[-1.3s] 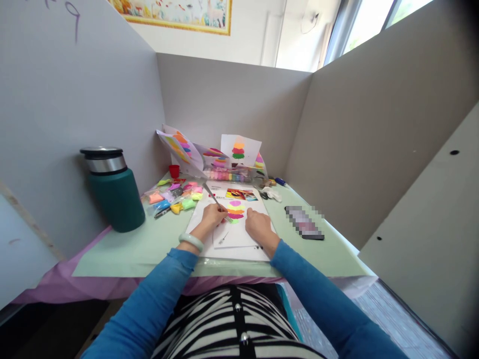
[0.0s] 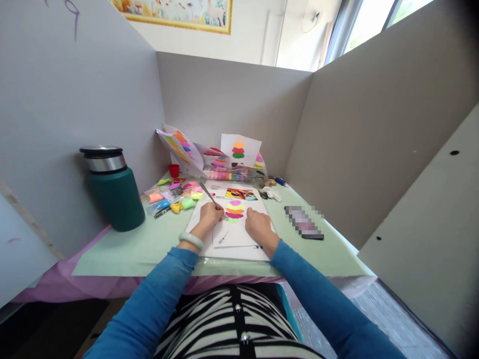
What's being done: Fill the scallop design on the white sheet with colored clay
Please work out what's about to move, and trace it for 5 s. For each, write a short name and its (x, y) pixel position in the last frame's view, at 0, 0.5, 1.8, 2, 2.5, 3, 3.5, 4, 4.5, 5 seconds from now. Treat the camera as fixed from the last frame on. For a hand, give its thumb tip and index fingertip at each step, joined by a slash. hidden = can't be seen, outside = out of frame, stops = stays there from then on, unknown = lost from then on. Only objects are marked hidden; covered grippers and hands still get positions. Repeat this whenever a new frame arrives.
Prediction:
metal clay sculpting tool: (211, 198) (213, 199) (232, 196) (251, 202) (259, 203) stops
left hand: (221, 214)/(223, 212) (224, 214)/(225, 212) (234, 208)/(234, 211) (240, 214)/(240, 216) (222, 207)/(226, 208) (218, 214)/(221, 212) stops
right hand: (253, 219)/(249, 214) (253, 219)/(249, 214) (241, 210)/(240, 203) (241, 210)/(239, 208) (250, 203)/(249, 208) (246, 209)/(246, 214) stops

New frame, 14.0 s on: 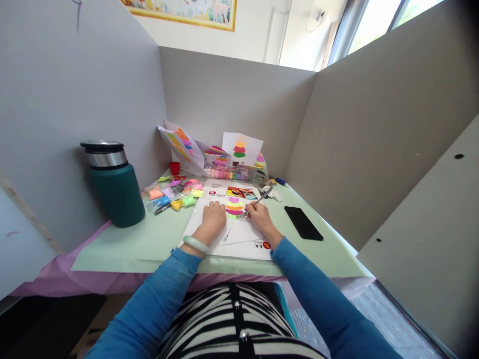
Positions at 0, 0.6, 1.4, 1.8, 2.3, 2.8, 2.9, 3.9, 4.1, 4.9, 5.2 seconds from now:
metal clay sculpting tool: (257, 202) (258, 203) (260, 203) (262, 202) (254, 199) (211, 190) (213, 193) (213, 198) stops
left hand: (219, 213)/(222, 211) (219, 213)/(222, 211) (219, 212)/(222, 211) (218, 212)/(222, 211) (241, 217)/(247, 211) (223, 202)/(223, 201) (224, 205)/(223, 203) (222, 212)/(222, 209) (220, 213)/(221, 210) stops
right hand: (249, 206)/(247, 212) (251, 207)/(249, 211) (251, 205)/(249, 211) (255, 204)/(252, 210) (239, 210)/(240, 208) (248, 211)/(248, 216) stops

